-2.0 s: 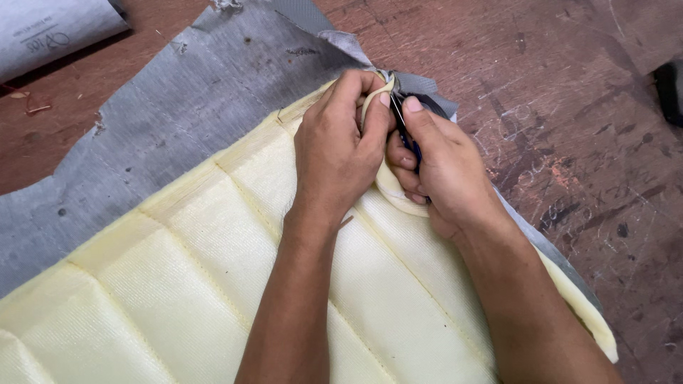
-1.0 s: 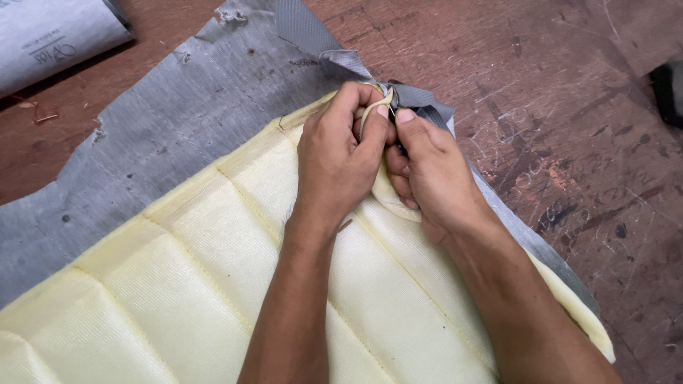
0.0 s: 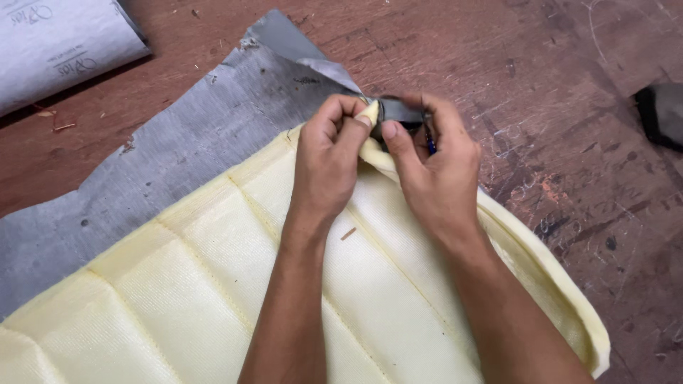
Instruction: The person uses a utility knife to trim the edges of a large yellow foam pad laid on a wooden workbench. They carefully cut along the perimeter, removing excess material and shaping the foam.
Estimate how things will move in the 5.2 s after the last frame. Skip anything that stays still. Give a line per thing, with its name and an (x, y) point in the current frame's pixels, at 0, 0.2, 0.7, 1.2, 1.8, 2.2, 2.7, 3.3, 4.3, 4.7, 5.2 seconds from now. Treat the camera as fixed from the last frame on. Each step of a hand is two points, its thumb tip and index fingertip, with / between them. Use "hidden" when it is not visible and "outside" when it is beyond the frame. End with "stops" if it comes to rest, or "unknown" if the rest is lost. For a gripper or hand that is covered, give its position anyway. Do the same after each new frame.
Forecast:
yellow ribbed foam pad: (219, 304) (215, 305) (207, 302) (201, 312) outside outside outside outside outside outside outside
blue-handled thread snips: (429, 134) (439, 118) (431, 145) (475, 244) outside outside outside outside outside outside outside
gray fabric seat cover: (245, 112) (252, 107) (388, 171) stops
left hand: (368, 115)/(373, 121) (365, 132)/(374, 135) (300, 111)/(307, 102) (225, 145)/(235, 136) (271, 341)/(313, 279) outside outside outside outside outside outside
right hand: (399, 126)/(418, 106) (419, 105)/(421, 116) (393, 177)/(431, 158) outside/(468, 354) outside/(486, 362) outside/(529, 375) outside outside outside outside outside

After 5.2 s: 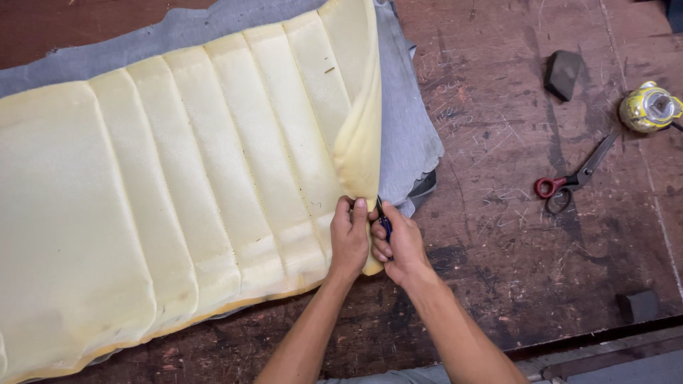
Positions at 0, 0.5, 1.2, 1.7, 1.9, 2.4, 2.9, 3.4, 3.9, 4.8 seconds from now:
yellow ribbed foam pad: (181, 181) (183, 183) (183, 177) (191, 177) (189, 175) (196, 181) (189, 186) (195, 185) (197, 188) (203, 188)
blue-handled thread snips: (384, 221) (384, 222) (378, 216) (387, 231) (390, 216) (435, 186) (407, 180) (401, 220) (420, 211) (408, 217)
gray fabric seat cover: (403, 117) (403, 117) (403, 117) (403, 117) (403, 117) (415, 139) (394, 103) stops
left hand: (361, 200)/(367, 209) (351, 201)/(361, 204) (357, 197)/(362, 201) (367, 188)/(365, 199) (362, 191)/(362, 201) (372, 201)/(364, 208) (348, 181)/(354, 186) (355, 189)/(335, 157) (394, 215)/(380, 187) (378, 208)/(377, 202)
right hand: (387, 203)/(374, 218) (388, 206)/(369, 219) (382, 200)/(370, 213) (394, 219)/(375, 218) (393, 224)/(391, 209) (424, 176)/(422, 175) (394, 183)/(396, 180) (396, 225)/(406, 204) (413, 212)/(425, 194) (405, 219)/(412, 202)

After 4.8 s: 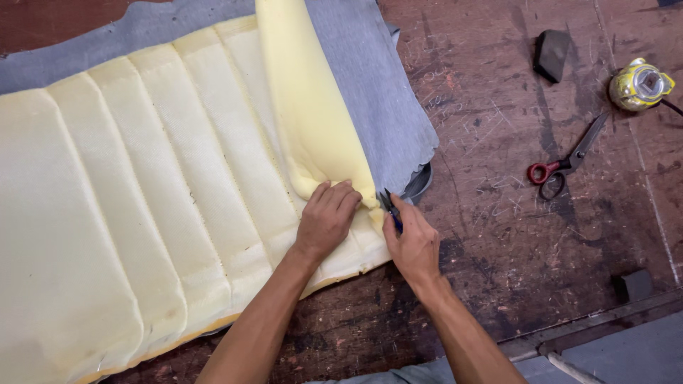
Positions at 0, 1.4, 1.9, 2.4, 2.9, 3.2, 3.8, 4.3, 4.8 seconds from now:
blue-handled thread snips: (392, 210) (387, 204) (380, 195) (382, 196) (379, 186) (380, 188) (375, 180) stops
right hand: (388, 213)/(395, 194) (386, 208)/(392, 189) (378, 200)/(384, 181) (380, 201)/(386, 182) (376, 192)/(385, 173) (378, 191)/(384, 174) (371, 189)/(381, 170) stops

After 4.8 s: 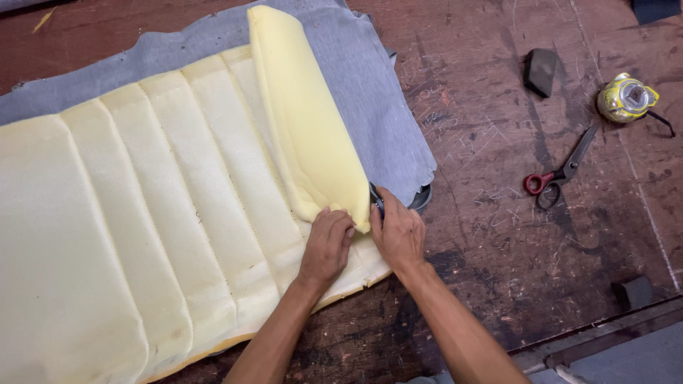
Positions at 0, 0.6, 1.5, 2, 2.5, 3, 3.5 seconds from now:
blue-handled thread snips: (377, 199) (379, 201) (370, 185) (373, 188) (370, 181) (374, 185) (369, 171)
right hand: (374, 208)/(382, 188) (375, 207)/(383, 187) (367, 191)/(373, 172) (371, 195)/(375, 179) (367, 188)/(373, 170) (370, 192)/(378, 172) (367, 177)/(372, 160)

